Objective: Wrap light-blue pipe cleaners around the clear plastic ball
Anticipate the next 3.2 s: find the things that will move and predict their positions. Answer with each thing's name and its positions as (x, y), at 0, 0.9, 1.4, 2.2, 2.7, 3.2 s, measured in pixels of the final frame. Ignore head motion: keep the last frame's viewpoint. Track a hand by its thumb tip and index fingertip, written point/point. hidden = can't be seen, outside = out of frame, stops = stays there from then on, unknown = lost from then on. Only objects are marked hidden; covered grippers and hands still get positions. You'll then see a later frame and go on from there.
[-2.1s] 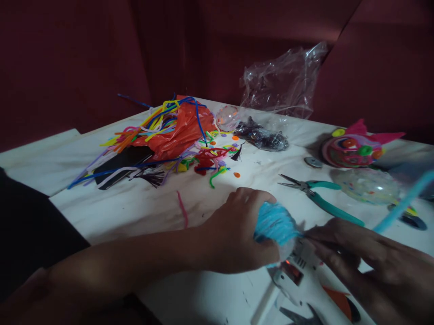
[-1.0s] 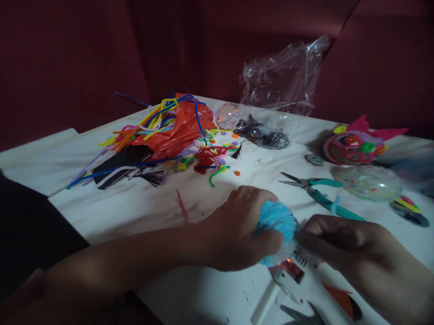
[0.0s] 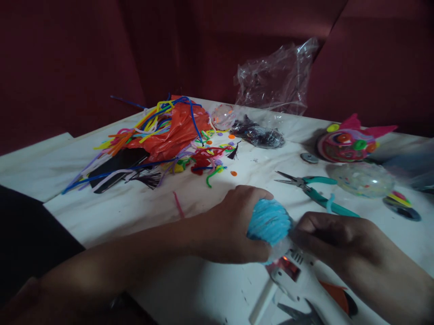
light-blue pipe cleaner: (330, 204) (332, 204) (387, 222) hidden hidden hidden
left hand: (271, 257)/(271, 198) (267, 250)/(269, 202) (266, 252)/(269, 200) (269, 251)/(269, 202) (270, 253)/(270, 200) (273, 231)/(267, 201)
right hand: (289, 231)/(298, 257) (288, 233)/(297, 255) (298, 233)/(295, 243) (292, 230)/(305, 251) (287, 228)/(305, 244) (293, 231)/(307, 248)

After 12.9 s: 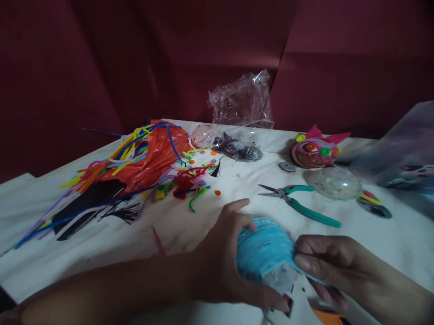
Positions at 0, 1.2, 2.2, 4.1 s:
clear plastic ball wrapped in light-blue pipe cleaners: (266, 257) (266, 255) (270, 262) (255, 272)
left hand: (283, 316)/(255, 218) (282, 296)/(274, 230) (265, 272)/(270, 232) (262, 282)/(256, 231)
right hand: (293, 253)/(308, 280) (281, 264)/(302, 287) (277, 266)/(294, 295) unknown

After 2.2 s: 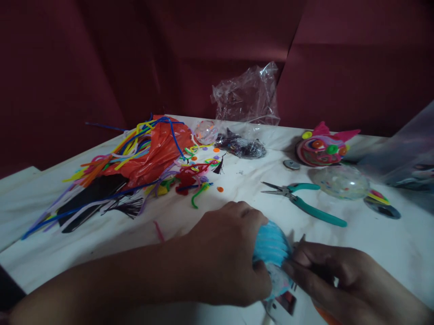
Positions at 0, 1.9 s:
clear plastic ball wrapped in light-blue pipe cleaners: (271, 260) (255, 270)
left hand: (266, 270)/(271, 230) (263, 279)/(257, 229)

